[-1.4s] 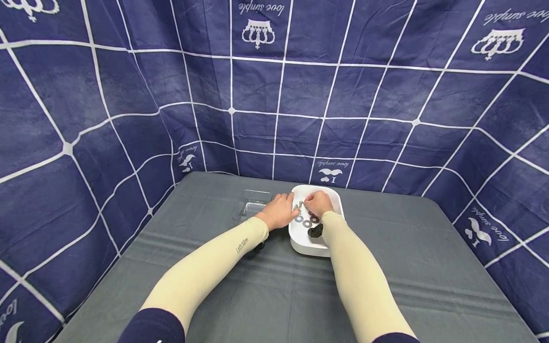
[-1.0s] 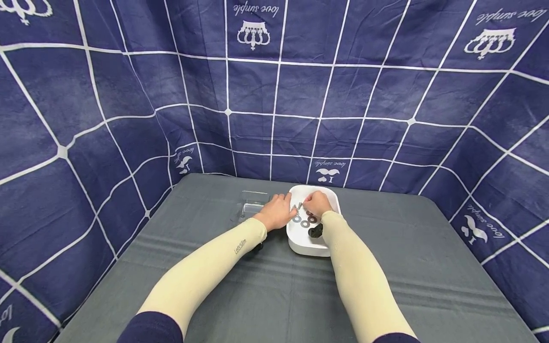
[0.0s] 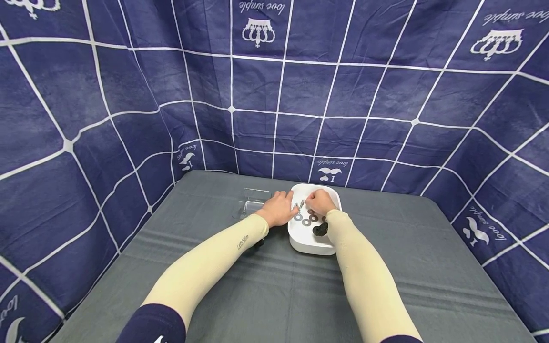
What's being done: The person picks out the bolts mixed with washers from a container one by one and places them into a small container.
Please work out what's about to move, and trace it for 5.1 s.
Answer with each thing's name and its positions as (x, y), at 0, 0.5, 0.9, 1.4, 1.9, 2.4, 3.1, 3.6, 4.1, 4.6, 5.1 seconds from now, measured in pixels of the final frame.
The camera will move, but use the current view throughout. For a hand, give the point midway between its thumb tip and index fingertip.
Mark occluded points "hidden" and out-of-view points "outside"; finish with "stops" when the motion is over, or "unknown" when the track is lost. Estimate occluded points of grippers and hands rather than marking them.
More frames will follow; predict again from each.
small silver bolt: (305, 201) (305, 197) (302, 193) (297, 190) (293, 187) (285, 185) (274, 185) (267, 186) (263, 187) (256, 189) (250, 191)
left hand: (291, 200) (291, 200) (291, 201) (285, 198) (275, 194) (259, 191) (244, 191) (241, 194) stops
right hand: (306, 205) (306, 201) (305, 197) (300, 193) (295, 191) (287, 189) (276, 189) (269, 190) (264, 190) (256, 192) (251, 195)

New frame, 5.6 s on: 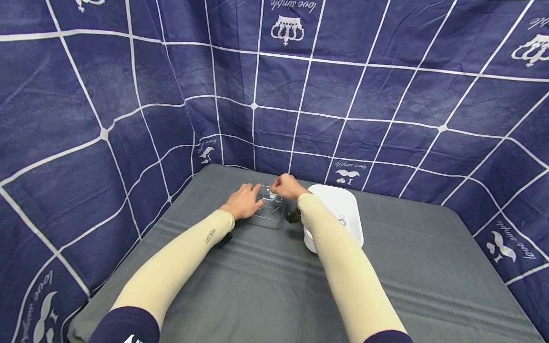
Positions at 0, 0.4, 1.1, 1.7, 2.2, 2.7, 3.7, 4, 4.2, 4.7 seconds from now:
left hand: (258, 193) (258, 193) (258, 194) (257, 194) (263, 193) (272, 192) (299, 193) (305, 196) (309, 197) (311, 201)
right hand: (269, 192) (268, 192) (276, 192) (286, 191) (299, 191) (310, 193) (322, 198) stops

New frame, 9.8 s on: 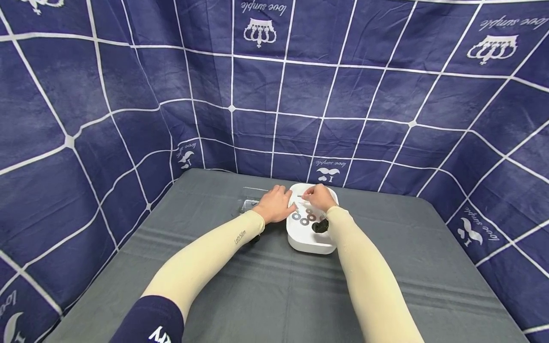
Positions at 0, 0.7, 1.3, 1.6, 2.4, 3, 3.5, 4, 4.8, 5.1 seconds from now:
long silver bolt: (300, 196) (296, 188) (288, 185) (282, 186) (270, 189) (262, 190) (256, 192) (254, 194) (251, 200) (253, 202)
left hand: (290, 199) (281, 194) (267, 191) (261, 191) (248, 193) (240, 194) stops
right hand: (301, 198) (295, 190) (288, 188) (283, 188) (271, 190) (263, 190) (255, 193) (252, 195) stops

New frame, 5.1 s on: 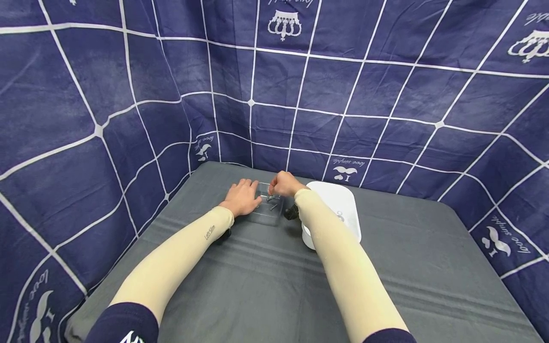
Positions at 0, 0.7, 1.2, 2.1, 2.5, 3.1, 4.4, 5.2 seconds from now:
left hand: (255, 190) (255, 190) (259, 189) (279, 189) (290, 190) (305, 194) stops
right hand: (266, 194) (275, 192) (289, 191) (306, 193) (311, 196) (316, 201) (315, 211) (312, 213)

